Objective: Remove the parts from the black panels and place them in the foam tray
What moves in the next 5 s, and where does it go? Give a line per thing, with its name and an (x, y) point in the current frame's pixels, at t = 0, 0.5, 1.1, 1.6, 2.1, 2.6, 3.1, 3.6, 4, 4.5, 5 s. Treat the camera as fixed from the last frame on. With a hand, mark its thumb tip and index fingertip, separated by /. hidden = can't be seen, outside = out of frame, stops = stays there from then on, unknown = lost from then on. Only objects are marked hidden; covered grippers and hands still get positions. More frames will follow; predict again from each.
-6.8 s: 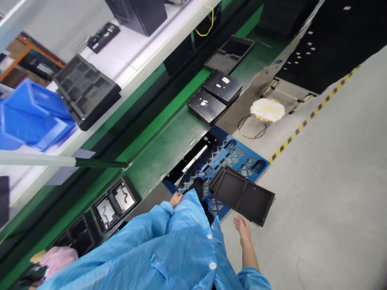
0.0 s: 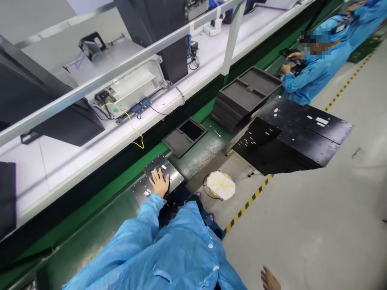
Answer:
black cover panel with stickers: (165, 175) (165, 175) (165, 175) (165, 175) (165, 175) (165, 175) (170, 174) (208, 167) (210, 155) (204, 154) (204, 155)
thin metal pry tool: hidden (215, 130) (215, 130) (215, 130) (215, 130) (215, 130) (215, 130) (215, 130) (215, 130) (220, 141) (220, 156)
left hand: (168, 176)/(159, 169) (167, 172)/(159, 165) (163, 164)/(158, 161) (196, 159)/(191, 155) (197, 161)/(195, 157) (185, 175)/(176, 175) (184, 181)/(181, 172) (213, 175)/(215, 171) (211, 165)/(213, 162) (202, 165)/(205, 162) (212, 160)/(209, 151)

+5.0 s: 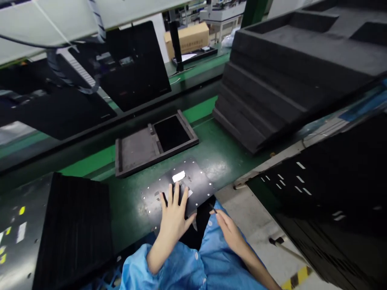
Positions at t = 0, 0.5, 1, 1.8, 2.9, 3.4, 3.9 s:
black cover panel with stickers: (178, 193) (180, 192) (181, 190) (179, 190) (156, 163) (147, 172) (160, 177)
flat tablet screen part: hidden hidden hidden hidden (173, 195) (188, 165) (171, 123)
left hand: (194, 212)/(190, 189) (181, 178)/(171, 170) (180, 178)/(172, 169) (192, 213)/(192, 188) (154, 164)/(161, 158) (153, 159)/(158, 155) (164, 177)/(168, 171)
right hand: (218, 214)/(211, 215) (214, 212)/(206, 207) (214, 212)/(207, 205) (216, 209)/(213, 212) (186, 203)/(177, 200) (198, 156)/(204, 147) (167, 118)/(181, 115)

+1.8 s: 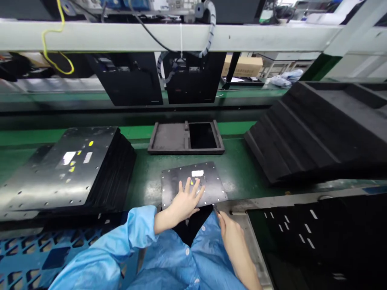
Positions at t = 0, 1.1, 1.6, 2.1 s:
black cover panel with stickers: (193, 185) (188, 154) (177, 159) (191, 166)
flat tablet screen part: hidden (187, 187) (219, 166) (207, 129)
left hand: (197, 210)/(204, 189) (190, 154)/(194, 152) (191, 150)/(193, 149) (194, 167)/(196, 165)
right hand: (220, 215)/(215, 218) (196, 199)/(189, 192) (235, 161)/(240, 157) (208, 124)/(219, 126)

